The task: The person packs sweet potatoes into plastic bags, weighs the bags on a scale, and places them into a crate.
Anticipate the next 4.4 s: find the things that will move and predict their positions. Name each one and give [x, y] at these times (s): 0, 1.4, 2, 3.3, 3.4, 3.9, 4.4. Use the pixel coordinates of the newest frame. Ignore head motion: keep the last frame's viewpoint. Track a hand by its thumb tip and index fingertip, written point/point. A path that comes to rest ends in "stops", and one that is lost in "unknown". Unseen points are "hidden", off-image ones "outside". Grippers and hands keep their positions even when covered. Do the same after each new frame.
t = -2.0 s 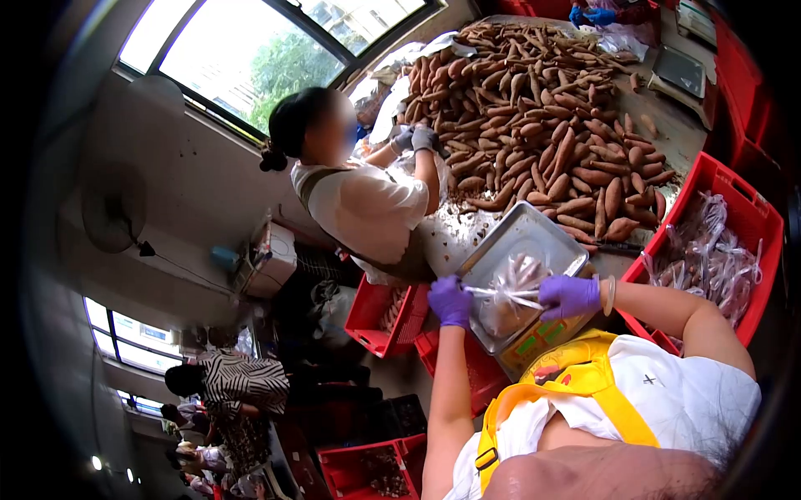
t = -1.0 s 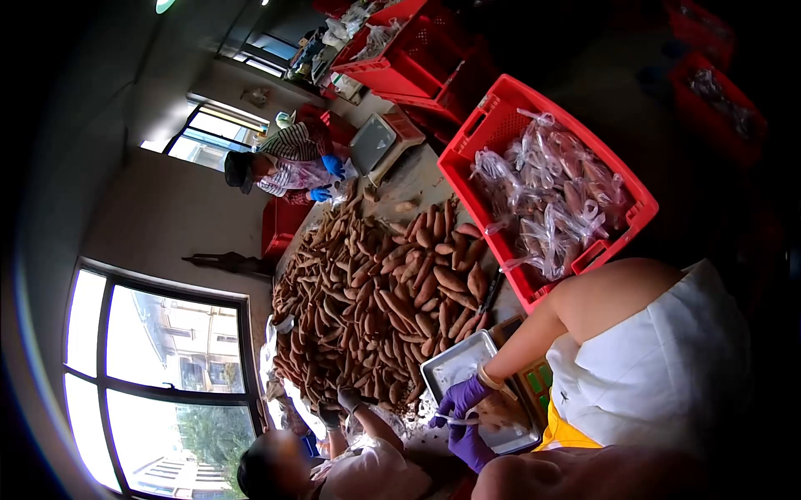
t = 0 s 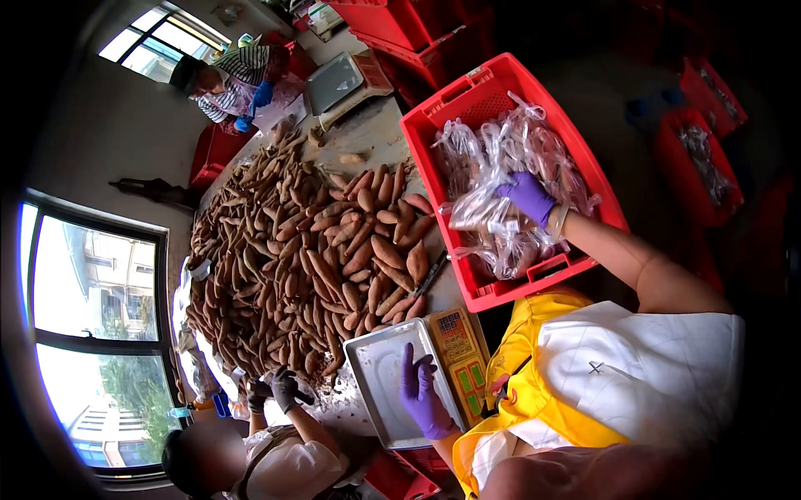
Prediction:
clear bag of sweet potatoes: [491, 212] [440, 149] [457, 139] [449, 157] stops
clear bag of sweet potatoes: hidden hidden [548, 158] [489, 159] stops
left hand: [427, 364]/[410, 348] [458, 362]/[453, 353] [479, 153]/[462, 140] [434, 332]/[424, 319] [439, 363]/[430, 353] [441, 415]/[434, 407] [441, 372]/[435, 363]
right hand: [492, 191]/[492, 189] [431, 126]/[433, 130] [545, 112]/[537, 115] [486, 201]/[478, 178] [494, 230]/[483, 209] [418, 248]/[399, 212] [481, 214]/[473, 182]

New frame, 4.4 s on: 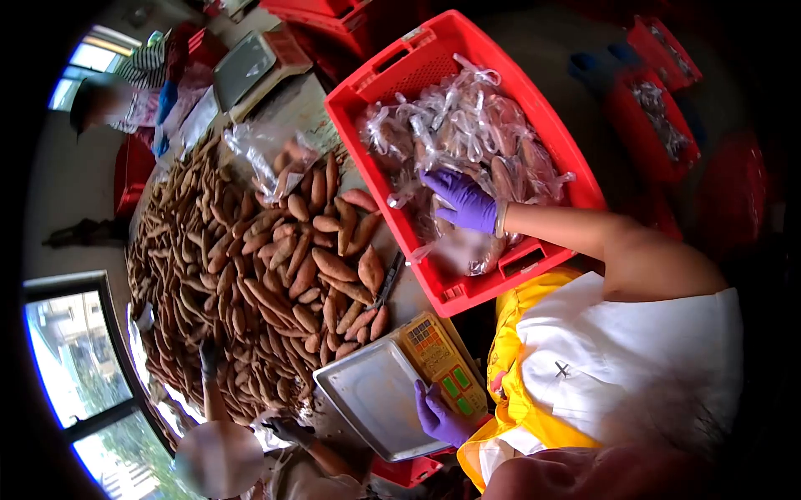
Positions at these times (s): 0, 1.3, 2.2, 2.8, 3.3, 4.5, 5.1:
left hand: [430, 398]/[420, 387] [497, 132]/[519, 117] [490, 146]/[507, 141] [492, 144]/[509, 139] [494, 143]/[512, 136] [498, 144]/[515, 133] [468, 141]/[450, 117]
right hand: [440, 211]/[427, 174] [535, 131]/[535, 119] [534, 137]/[534, 134] [543, 154]/[545, 151] [544, 160]/[548, 158] [547, 160]/[555, 157] [528, 127]/[541, 124]

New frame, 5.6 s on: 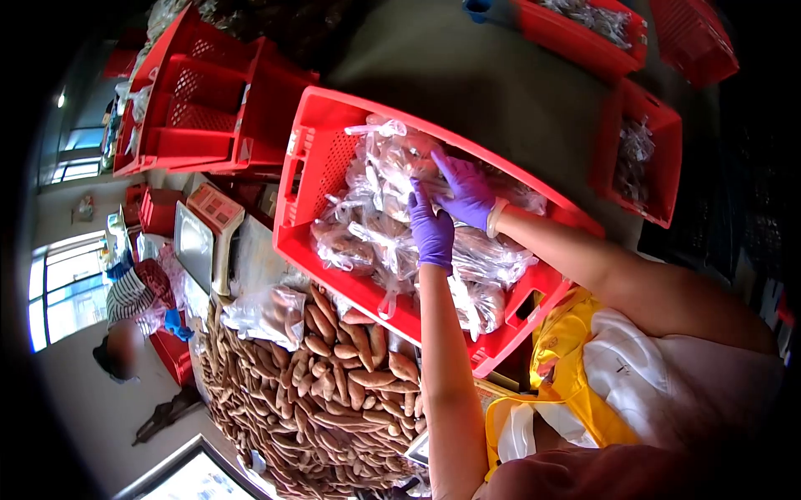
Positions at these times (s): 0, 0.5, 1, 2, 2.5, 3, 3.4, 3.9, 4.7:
clear bag of sweet potatoes: [272, 315] [272, 315] [272, 315] [275, 412] outside [522, 478] [510, 482] [511, 497] outside
left hand: [439, 208]/[415, 180] [428, 255]/[415, 233] [447, 306]/[415, 285] [510, 468]/[493, 466] outside [480, 481]/[459, 482] outside outside outside
right hand: [437, 192]/[439, 150] [441, 183]/[429, 147] [413, 218]/[388, 185] [236, 438]/[239, 433] outside [502, 482]/[487, 480] [484, 477]/[464, 479] [485, 492]/[447, 486] outside

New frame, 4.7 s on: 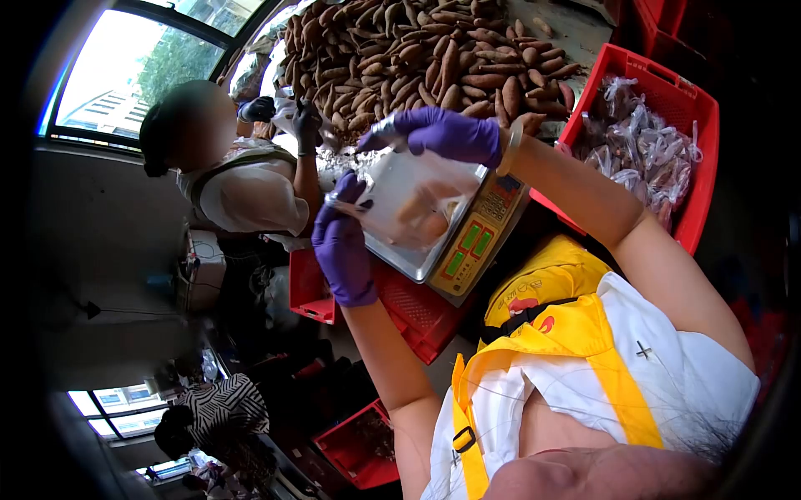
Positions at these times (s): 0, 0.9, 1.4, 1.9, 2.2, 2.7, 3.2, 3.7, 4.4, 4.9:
clear bag of sweet potatoes: [419, 210] [424, 217] [422, 218] [431, 222] [473, 198] [645, 99] [619, 102] stops
clear bag of sweet potatoes: [415, 93] [415, 93] [415, 93] [415, 93] [415, 93] [415, 93] [415, 93] [415, 100] [396, 166] [425, 199]
left hand: [340, 210]/[347, 186] [373, 217]/[373, 213] [368, 208]/[362, 189] [365, 206]/[361, 193] [525, 145]/[523, 97] [463, 231]/[458, 216] [454, 289]/[449, 280] [460, 377]/[459, 367] [409, 261]/[391, 246] [409, 307]/[390, 297]
right hand: [398, 142]/[374, 147] [452, 192]/[452, 185] [433, 195]/[415, 189] [445, 210]/[444, 198] [474, 170]/[468, 139] [657, 95]/[655, 99] [523, 41]/[542, 15] [375, 95]/[375, 93] [311, 84]/[322, 100] [441, 98]/[422, 88]

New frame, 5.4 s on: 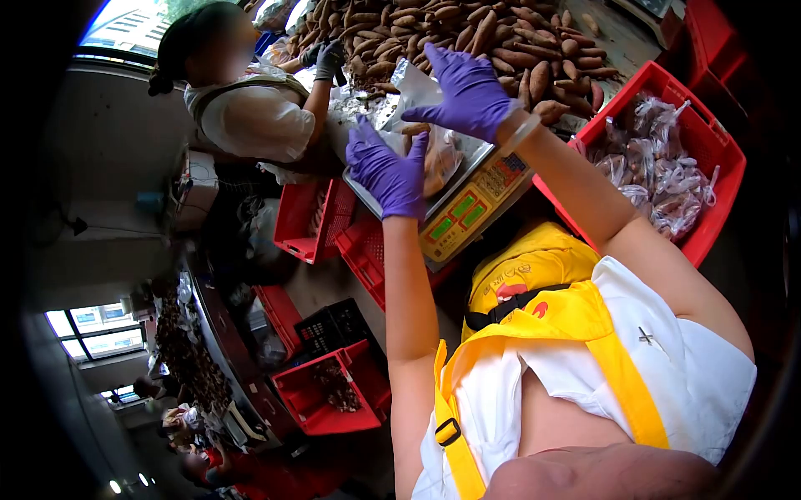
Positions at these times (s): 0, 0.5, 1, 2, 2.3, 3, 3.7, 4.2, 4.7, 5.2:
clear bag of sweet potatoes: [432, 156] [426, 159] [427, 135] [420, 161] [420, 161] [433, 157] [418, 161] [425, 169] [423, 173] [429, 169]
pinkish sweet potato: [597, 95] [597, 95] [597, 95] [564, 91] [574, 93] [597, 97] stops
left hand: [414, 141]/[359, 122] [396, 149]/[345, 132] [369, 190]/[376, 188] [354, 240]/[326, 231] [399, 205]/[344, 190] [362, 128]/[365, 108] [372, 148]/[369, 144] [352, 174]/[349, 163] [395, 167]/[390, 133] [428, 149]/[423, 116]
right hand: [415, 105]/[438, 50] [438, 125]/[436, 118] [398, 185]/[384, 182] [565, 68]/[547, 70] [536, 71]/[526, 51] [424, 104]/[389, 93] [410, 119]/[400, 120] [457, 167]/[457, 160] [389, 152]/[373, 136] [436, 175]/[433, 139]

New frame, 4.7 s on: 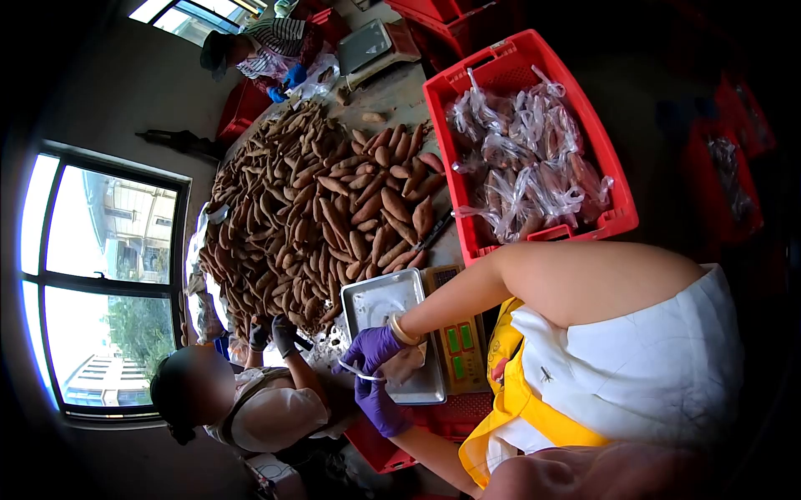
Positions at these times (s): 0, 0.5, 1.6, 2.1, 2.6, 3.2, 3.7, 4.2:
clear bag of sweet potatoes: [400, 360] [400, 354] [501, 109] stops
long thin sweet potato: [334, 222] [334, 222] [334, 222] [334, 222] [334, 222] [334, 222] [330, 235] [354, 312]
left hand: [380, 378]/[355, 362] [379, 358]/[355, 342] [452, 339]/[439, 327] [468, 349]/[455, 339] [472, 405]/[461, 394] [434, 398]/[429, 388] [420, 368]/[417, 360] [358, 352]/[362, 336]
right hand: [366, 374]/[348, 374] [407, 354]/[380, 338] [502, 108]/[504, 89] [442, 172]/[426, 141] [379, 309]/[351, 284] [350, 237]/[336, 214] [330, 224]/[328, 218] [345, 306]/[355, 323]

